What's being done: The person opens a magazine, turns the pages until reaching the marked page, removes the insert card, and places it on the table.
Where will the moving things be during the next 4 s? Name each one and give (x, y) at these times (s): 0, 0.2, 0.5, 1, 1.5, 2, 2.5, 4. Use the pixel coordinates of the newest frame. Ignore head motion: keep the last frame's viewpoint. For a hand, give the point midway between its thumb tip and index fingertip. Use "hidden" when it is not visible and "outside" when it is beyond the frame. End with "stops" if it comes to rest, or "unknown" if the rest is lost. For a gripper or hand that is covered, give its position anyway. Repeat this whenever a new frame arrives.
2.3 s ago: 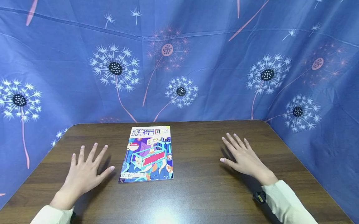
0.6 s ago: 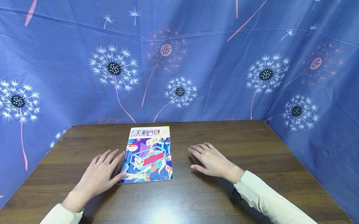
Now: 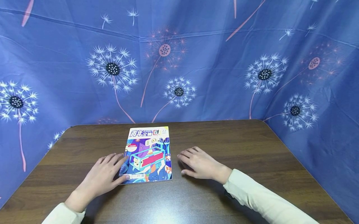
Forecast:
left hand: (130, 168) (132, 170) (133, 172) (134, 175) stops
right hand: (183, 166) (180, 167) (176, 169) (171, 172) (170, 175) (169, 175) (169, 174) (170, 170)

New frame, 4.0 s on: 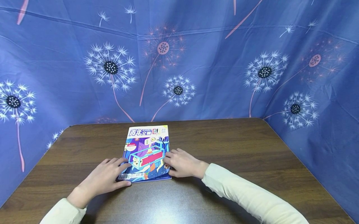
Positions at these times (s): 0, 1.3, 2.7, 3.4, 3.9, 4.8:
colorful magazine: (146, 152) (146, 153) (145, 153) (143, 153) (139, 153) (132, 152)
left hand: (133, 176) (134, 174) (126, 163) (121, 158) (123, 161) (125, 168)
right hand: (169, 169) (168, 159) (167, 167) (168, 169) (167, 170) (167, 172)

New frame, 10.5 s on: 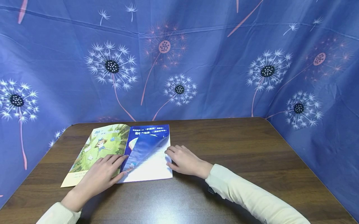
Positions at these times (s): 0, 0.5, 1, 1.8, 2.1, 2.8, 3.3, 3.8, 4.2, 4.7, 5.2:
left hand: (129, 166) (127, 158) (128, 161) (129, 165) (128, 164) (128, 167) (128, 170) (126, 173) (125, 172) (130, 173) (131, 175)
right hand: (168, 160) (168, 169) (168, 170) stops

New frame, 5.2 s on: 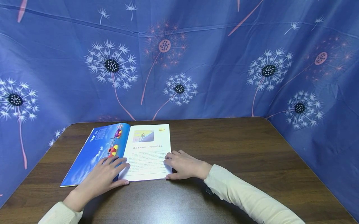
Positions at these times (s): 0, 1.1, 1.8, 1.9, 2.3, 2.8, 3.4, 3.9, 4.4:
left hand: (131, 175) (132, 175) (133, 175) (133, 174) (132, 174) (131, 171) (128, 165) (127, 159) (130, 162)
right hand: (168, 172) (169, 169) (168, 166) (169, 166) (168, 161) (169, 152) (168, 161) (167, 169) (168, 171)

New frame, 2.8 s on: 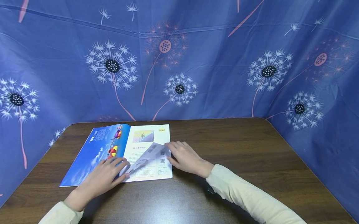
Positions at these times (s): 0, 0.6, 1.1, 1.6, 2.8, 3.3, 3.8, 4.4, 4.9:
left hand: (131, 171) (128, 165) (128, 159) (130, 162) (131, 165) (128, 169) (127, 171) stops
right hand: (169, 152) (168, 161) (168, 169) (168, 171) unknown

